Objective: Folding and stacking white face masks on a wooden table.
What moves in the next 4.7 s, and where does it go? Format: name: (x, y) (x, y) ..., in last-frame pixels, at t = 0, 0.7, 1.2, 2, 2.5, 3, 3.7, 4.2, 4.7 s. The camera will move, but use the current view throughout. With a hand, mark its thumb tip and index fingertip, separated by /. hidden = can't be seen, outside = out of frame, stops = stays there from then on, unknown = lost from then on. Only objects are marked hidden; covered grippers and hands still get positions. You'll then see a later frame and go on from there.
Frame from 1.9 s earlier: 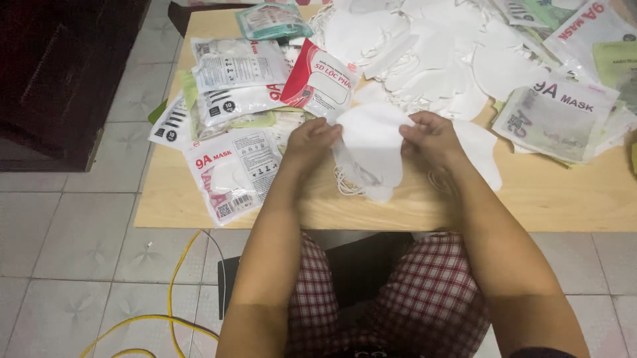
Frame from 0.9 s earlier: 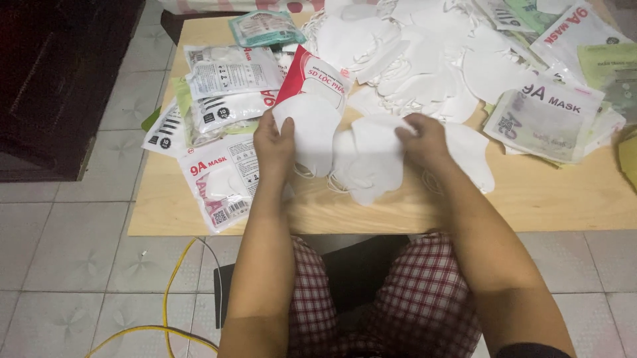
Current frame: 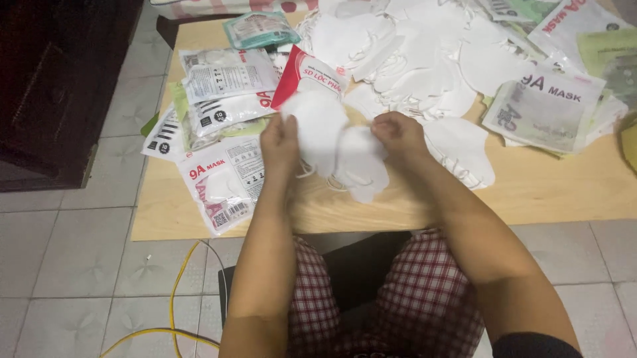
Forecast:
stack of white face masks: (317, 129) (305, 126) (339, 135) (308, 123) (307, 122) (328, 131) (323, 129) (313, 125) (361, 139)
left hand: (290, 117)/(294, 111) (280, 116)/(285, 109) (308, 119)/(313, 114) (282, 115)/(285, 107) (282, 115)/(286, 109) (298, 116)/(301, 110) (300, 119)/(295, 109) (295, 118)/(289, 96) (332, 124)/(332, 113)
right hand: (373, 130)/(375, 123) (393, 124)/(398, 113) (358, 131)/(366, 120) (373, 148)/(377, 132) (376, 148)/(377, 142) (380, 119)/(386, 105) (369, 151)/(377, 132) (399, 116)/(402, 113) (380, 118)/(377, 99)

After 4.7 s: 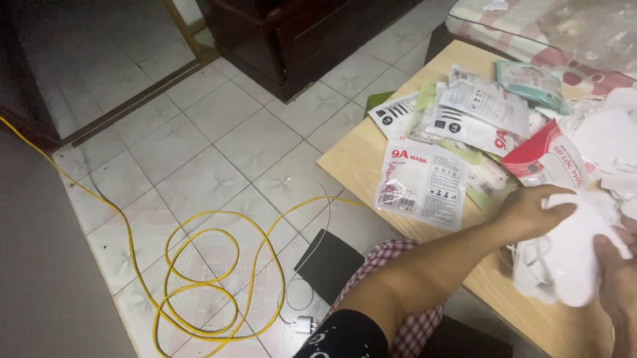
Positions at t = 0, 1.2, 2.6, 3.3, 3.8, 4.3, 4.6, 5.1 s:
stack of white face masks: (569, 239) (561, 228) (574, 243) (573, 239) (576, 241) (582, 256) (585, 259) (582, 251)
left hand: (575, 206)/(571, 196) (574, 194)/(567, 195) (561, 194)/(552, 201) (573, 196)/(569, 190) (567, 207)/(577, 198) (577, 220)/(586, 210) (591, 215)/(585, 211) (572, 208)/(571, 209)
right hand: (603, 237)/(616, 218) outside outside outside/(636, 238) outside outside outside outside

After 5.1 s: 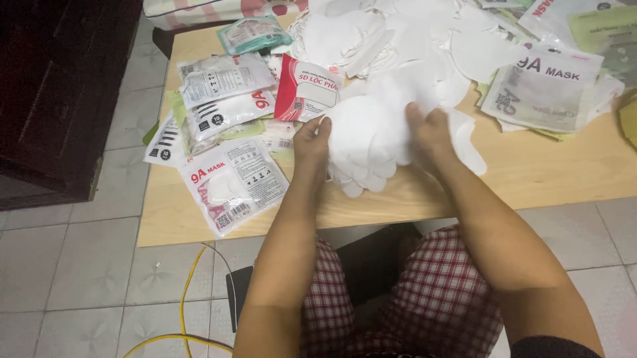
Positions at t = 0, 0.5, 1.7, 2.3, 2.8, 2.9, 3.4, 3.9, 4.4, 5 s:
stack of white face masks: (356, 139) (359, 142) (357, 141) (361, 152) (360, 135) (359, 135) (344, 143) (331, 105) (337, 121) (342, 115)
left hand: (326, 118)/(330, 117) (334, 118)/(334, 120) (332, 127)/(319, 102) (338, 117)/(339, 121) (328, 116)/(334, 122) (326, 115)/(330, 121) (328, 121)/(317, 118) (299, 115)/(305, 113) (349, 142)/(337, 114) (362, 150)/(352, 113)
right hand: (406, 99)/(412, 111) (368, 124)/(374, 116) (457, 130)/(465, 115) (459, 94)/(460, 82) (422, 107)/(428, 93) (446, 99)/(452, 87) (371, 134)/(375, 95) (354, 116)/(353, 113) (345, 144)/(347, 126) (355, 139)/(358, 121)

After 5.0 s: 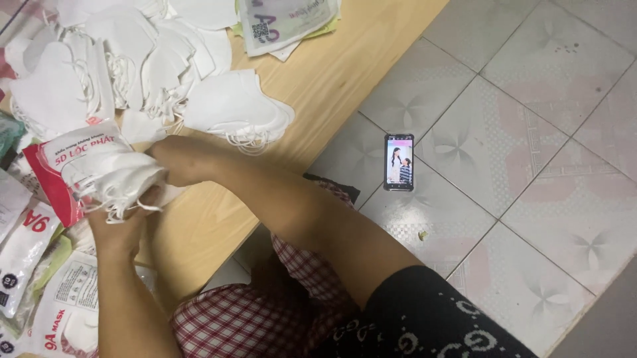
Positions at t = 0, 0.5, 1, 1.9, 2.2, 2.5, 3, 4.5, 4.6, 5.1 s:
stack of white face masks: (117, 179) (120, 180) (152, 178) (98, 191) (94, 195) (84, 201) (87, 199) (89, 198) (89, 198) (93, 196)
left hand: (170, 194)/(128, 167) (184, 202)/(137, 165) (172, 196)/(133, 178) (70, 200)/(92, 181) (64, 202)/(89, 182) (60, 204)/(86, 182) stops
right hand: (161, 184)/(150, 163) (170, 175)/(160, 165) (184, 191)/(182, 171) (137, 171)/(107, 138) (135, 169)/(123, 162) (118, 182)/(107, 174) (122, 188)/(94, 146) (117, 170)/(106, 157) (119, 170)/(109, 157) (119, 161)/(106, 155)

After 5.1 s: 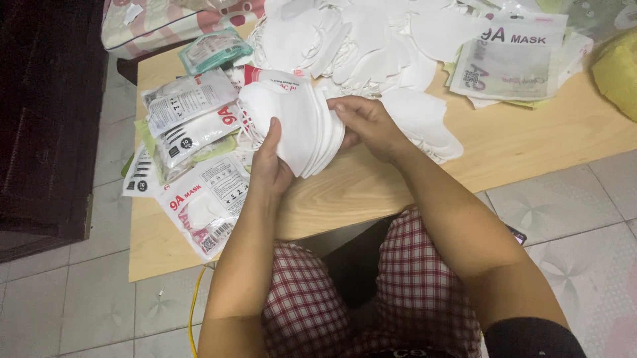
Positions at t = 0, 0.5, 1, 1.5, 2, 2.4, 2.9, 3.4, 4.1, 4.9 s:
stack of white face masks: (295, 125) (295, 125) (295, 124) (297, 125) (298, 124) (299, 123) (296, 125) (296, 122) (239, 107) (409, 76)
clear purple-lettered 9A MASK bag: (509, 56) (509, 56) (509, 56) (509, 56) (509, 56) (509, 56) (509, 56) (516, 53) (349, 135) (345, 133)
left hand: (274, 116)/(292, 111) (274, 116)/(290, 111) (274, 115)/(292, 111) (277, 115)/(293, 111) (277, 114)/(292, 108) (282, 113)/(292, 110) (296, 124)/(278, 121) (297, 121)/(278, 116) (252, 99)/(227, 116) (364, 171)/(358, 137)
right hand: (335, 112)/(324, 103) (332, 116)/(323, 101) (329, 127)/(323, 99) (329, 120)/(320, 104) (334, 110)/(324, 88) (329, 115)/(329, 81) (408, 93)/(409, 79) (529, 95)/(534, 87) (315, 125)/(310, 109) (418, 73)/(432, 64)

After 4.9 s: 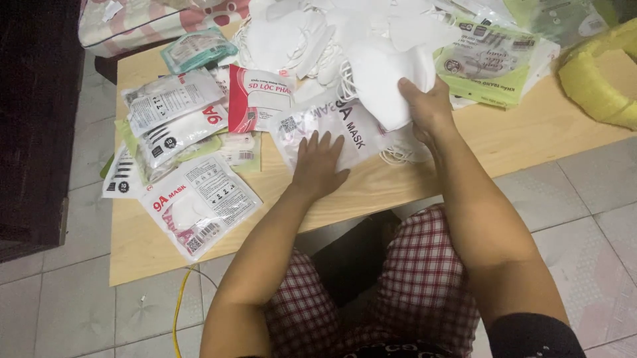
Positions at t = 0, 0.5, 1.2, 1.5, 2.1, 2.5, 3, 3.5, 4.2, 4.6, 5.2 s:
stack of white face masks: (390, 80) (385, 79) (379, 88) (374, 94) (370, 96) (364, 132) (346, 190) (336, 189) (375, 167) (390, 148) (351, 149)
clear purple-lettered 9A MASK bag: (328, 134) (313, 135) (291, 173) (294, 173) (299, 172) (279, 172) (303, 170) (294, 169) (294, 173) (294, 170) (304, 157)
left hand: (348, 172)/(341, 138) (359, 155)/(362, 130) (342, 158)/(324, 156) (331, 158)/(321, 155) (348, 162)/(338, 151) (309, 149)/(311, 142) (307, 149)/(317, 148) (302, 140)/(308, 143) (332, 157)/(326, 150) (331, 165)/(324, 155) (312, 154)/(309, 147)
right hand: (398, 76)/(411, 68) (388, 73)/(405, 65) (385, 84)/(400, 72) (381, 88)/(392, 76) (377, 91)/(386, 80) (383, 122)/(387, 105) (351, 177)/(317, 148) (344, 176)/(316, 161) (376, 153)/(356, 139) (399, 134)/(388, 116) (370, 139)/(359, 119)

